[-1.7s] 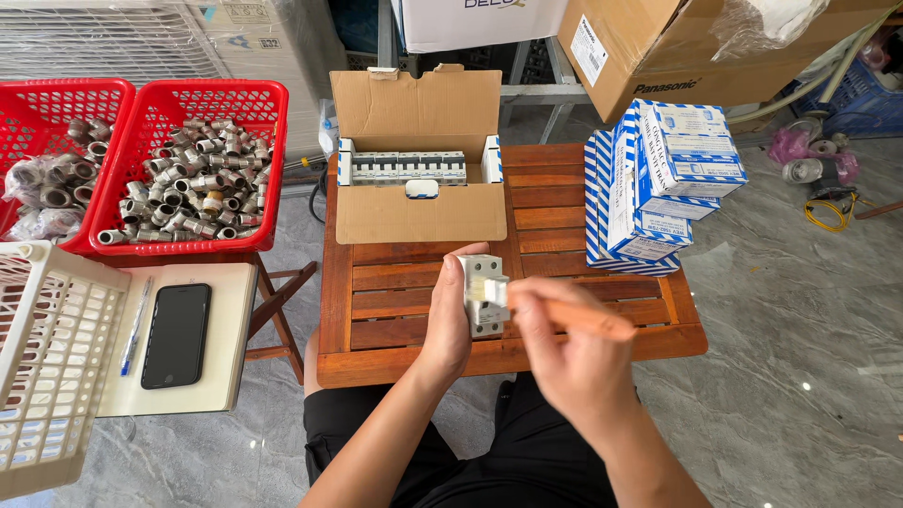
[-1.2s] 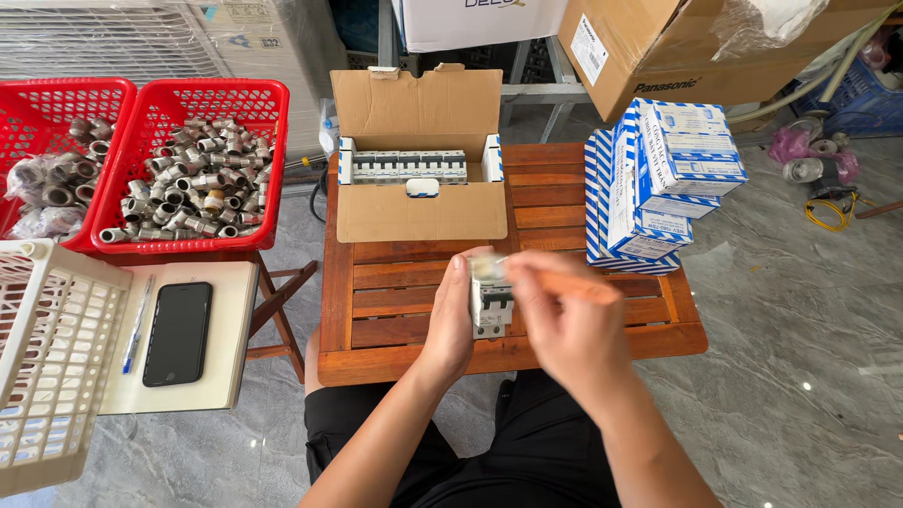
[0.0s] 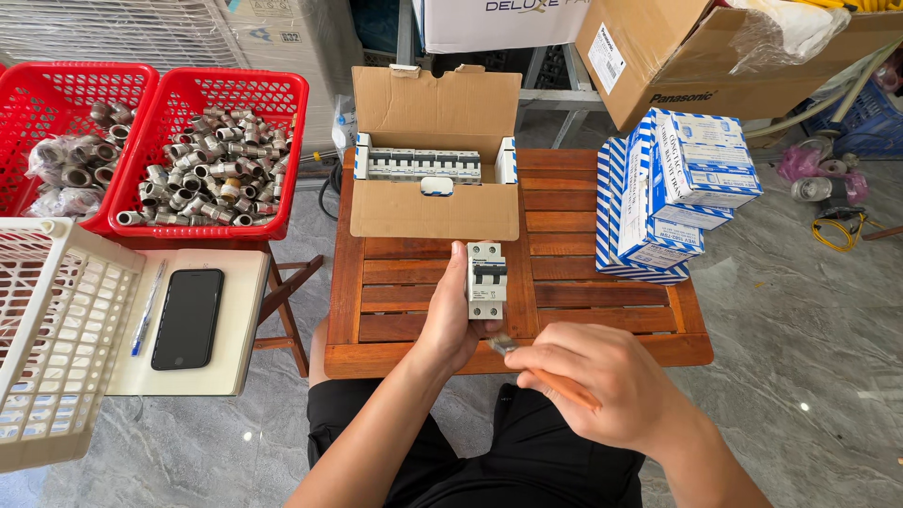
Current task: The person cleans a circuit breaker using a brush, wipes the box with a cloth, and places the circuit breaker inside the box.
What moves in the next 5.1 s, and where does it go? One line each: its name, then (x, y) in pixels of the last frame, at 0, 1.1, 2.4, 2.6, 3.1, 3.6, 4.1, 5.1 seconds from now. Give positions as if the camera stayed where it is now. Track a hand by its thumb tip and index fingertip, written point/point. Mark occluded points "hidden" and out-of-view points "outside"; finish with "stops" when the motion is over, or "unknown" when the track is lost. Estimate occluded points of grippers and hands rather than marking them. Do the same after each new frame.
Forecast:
white two-pole circuit breaker: (485, 281) (495, 297) (498, 305) (498, 303) (502, 302) (501, 297) (502, 298) (492, 295)
paintbrush with orange handle: (546, 374) (561, 353) (579, 274) (598, 265) (531, 338) (540, 355) (632, 306) (589, 317)
left hand: (459, 244)/(497, 264) (468, 254)/(501, 254) (470, 259)/(504, 260) (482, 266)/(504, 258) (484, 264)/(508, 261) (481, 257)/(505, 256) (473, 258)/(505, 252) (465, 255)/(495, 251)
right hand: (520, 373)/(512, 362) (525, 353)/(513, 335) (544, 275)/(530, 276) (566, 261)/(554, 266) (514, 324)/(539, 340) (507, 339)/(540, 355) (589, 286)/(584, 281) (550, 301)/(551, 288)

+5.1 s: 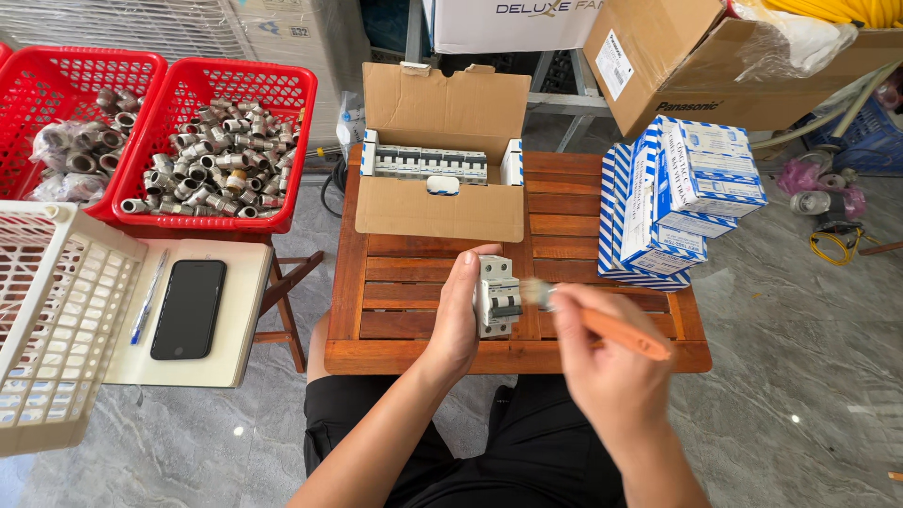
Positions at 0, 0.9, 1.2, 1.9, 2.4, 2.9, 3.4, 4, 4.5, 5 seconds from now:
white two-pole circuit breaker: (497, 295) (499, 299) (502, 297) (490, 292) (509, 308) (505, 305) (503, 303) (502, 301) (500, 301) (508, 297)
paintbrush with orange handle: (595, 319) (575, 329) (554, 344) (606, 315) (586, 304) (579, 326) (588, 347) (624, 319) (610, 325) (644, 319)
left hand: (471, 254)/(500, 252) (474, 257)/(503, 254) (479, 257)/(507, 255) (464, 252)/(495, 250) (492, 265)/(517, 267) (487, 260)/(516, 262) (484, 257)/(514, 257) (479, 257)/(509, 255) (477, 259)/(506, 255) (537, 335)/(521, 258)
right hand: (557, 302)/(558, 289) (538, 311)/(535, 297) (511, 326)/(514, 310) (572, 296)/(568, 288) (545, 300)/(535, 284) (546, 324)/(534, 308) (547, 347)/(536, 336) (582, 297)/(579, 299) (572, 304)/(569, 306) (601, 298)/(592, 295)

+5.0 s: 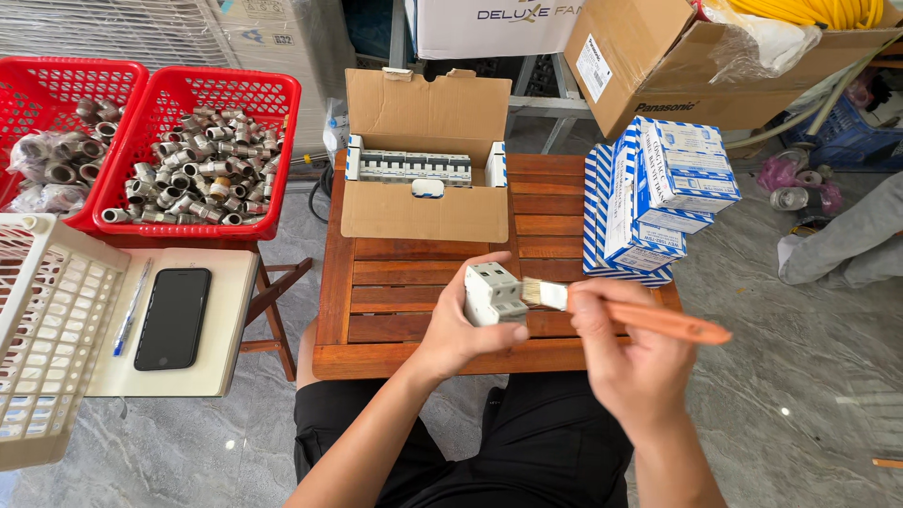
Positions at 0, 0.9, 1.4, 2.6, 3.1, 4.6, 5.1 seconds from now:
white two-pole circuit breaker: (494, 296) (493, 315) (499, 301) stops
paintbrush with orange handle: (624, 313) (614, 304) (614, 302) (585, 340) (581, 355) (566, 355) (572, 361)
left hand: (523, 332)/(507, 258) (495, 296)/(508, 297) (520, 346)/(517, 271) (513, 312)/(504, 283) (515, 312)/(500, 279) (515, 310)/(504, 283) (513, 319)/(504, 281)
right hand: (582, 294)/(574, 291) (589, 300)/(580, 278) (586, 295)/(574, 278) (542, 322)/(532, 307) (539, 337)/(527, 324) (531, 342)/(519, 329) (542, 364)/(524, 340)

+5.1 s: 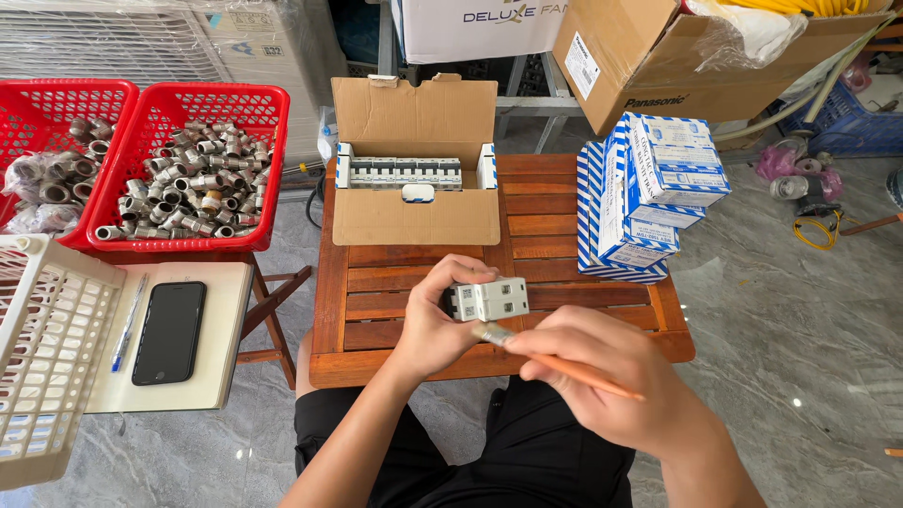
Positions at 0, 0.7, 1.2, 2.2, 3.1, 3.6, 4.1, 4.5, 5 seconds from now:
white two-pole circuit breaker: (487, 301) (488, 304) (486, 304) (480, 296) (493, 283) (492, 282) (493, 281) (491, 281) (488, 288)
paintbrush with orange handle: (556, 363) (570, 310) (584, 294) (560, 272) (555, 315) (536, 331) (527, 339) (539, 346) (565, 336)
left hand: (502, 321)/(491, 284) (491, 319)/(491, 292) (489, 322)/(489, 289) (500, 319)/(467, 283) (504, 298)/(495, 261) (491, 297)/(492, 261) (486, 299)/(492, 261) (493, 302)/(490, 261) (497, 305)/(491, 266)
right hand: (526, 368)/(507, 343) (546, 302)/(522, 296) (555, 290)/(542, 277) (561, 274)/(538, 250) (525, 301)/(516, 287) (503, 317)/(497, 303) (499, 326)/(490, 312) (509, 332)/(499, 316) (537, 335)/(520, 316)

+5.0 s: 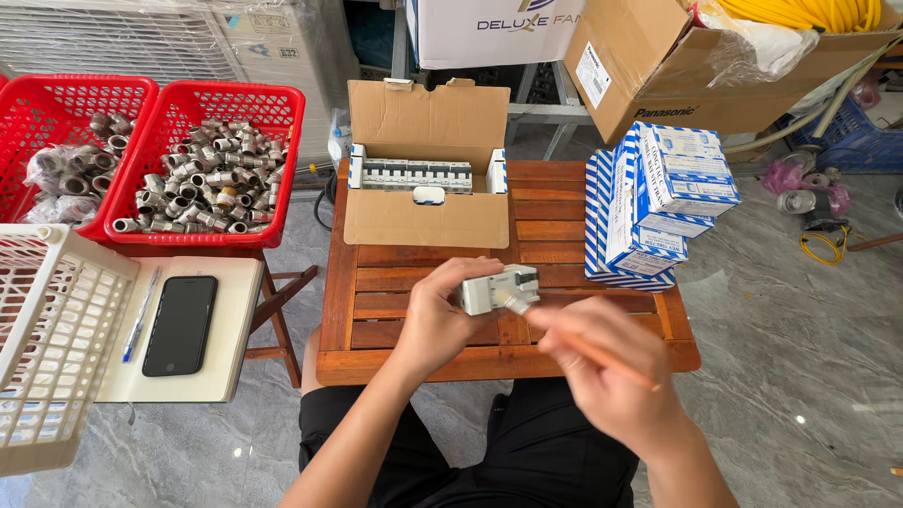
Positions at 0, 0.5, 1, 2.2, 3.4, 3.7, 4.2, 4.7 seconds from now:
paintbrush with orange handle: (576, 339) (538, 353) (556, 339) (600, 304) (570, 308) (605, 327) (573, 330) (566, 333)
left hand: (506, 308)/(502, 269) (492, 320)/(503, 279) (493, 315)/(501, 275) (506, 316)/(500, 273) (511, 312)/(504, 278) (492, 301)/(494, 270) stops
right hand: (548, 337)/(531, 318) (514, 351)/(494, 337) (533, 340)/(517, 333) (571, 295)/(555, 288) (558, 313)/(543, 284) (578, 315)/(570, 300) (551, 318)/(540, 305) (539, 319)/(531, 306)

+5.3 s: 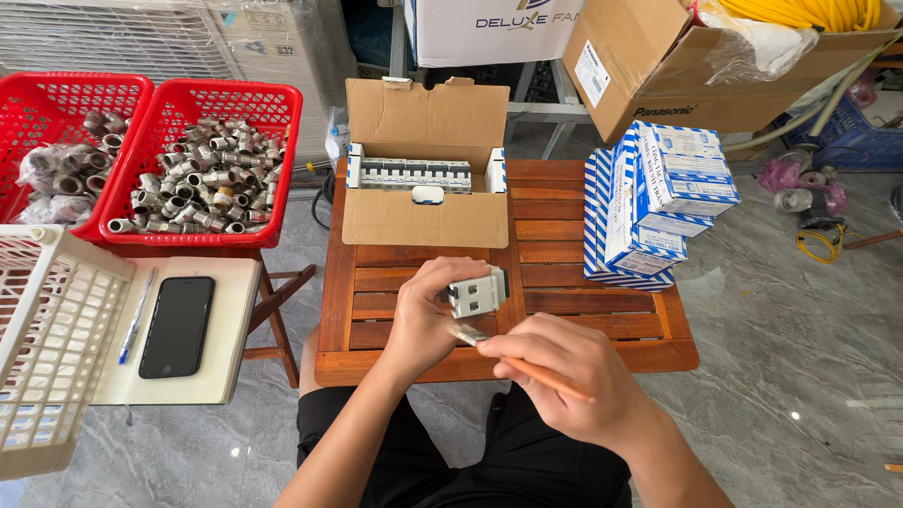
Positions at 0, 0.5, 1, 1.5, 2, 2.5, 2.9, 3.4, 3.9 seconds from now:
paintbrush with orange handle: (522, 364) (533, 358) (557, 343) (585, 296) (559, 291) (575, 310) (500, 324) (495, 329) (489, 340)
left hand: (484, 314)/(488, 272) (481, 313)/(490, 275) (485, 310)/(486, 275) (501, 310)/(476, 274) (473, 282)/(490, 276) (440, 257)/(468, 269) (451, 266)/(474, 278) (446, 263)/(468, 270) (441, 261)/(463, 267)
right hand: (502, 362)/(483, 344) (510, 350)/(497, 336) (529, 338)/(515, 324) (571, 293)/(559, 269) (549, 286)/(537, 268) (546, 295)/(542, 285) (474, 313)/(467, 302) (471, 320)/(462, 308) (465, 329)/(456, 319)

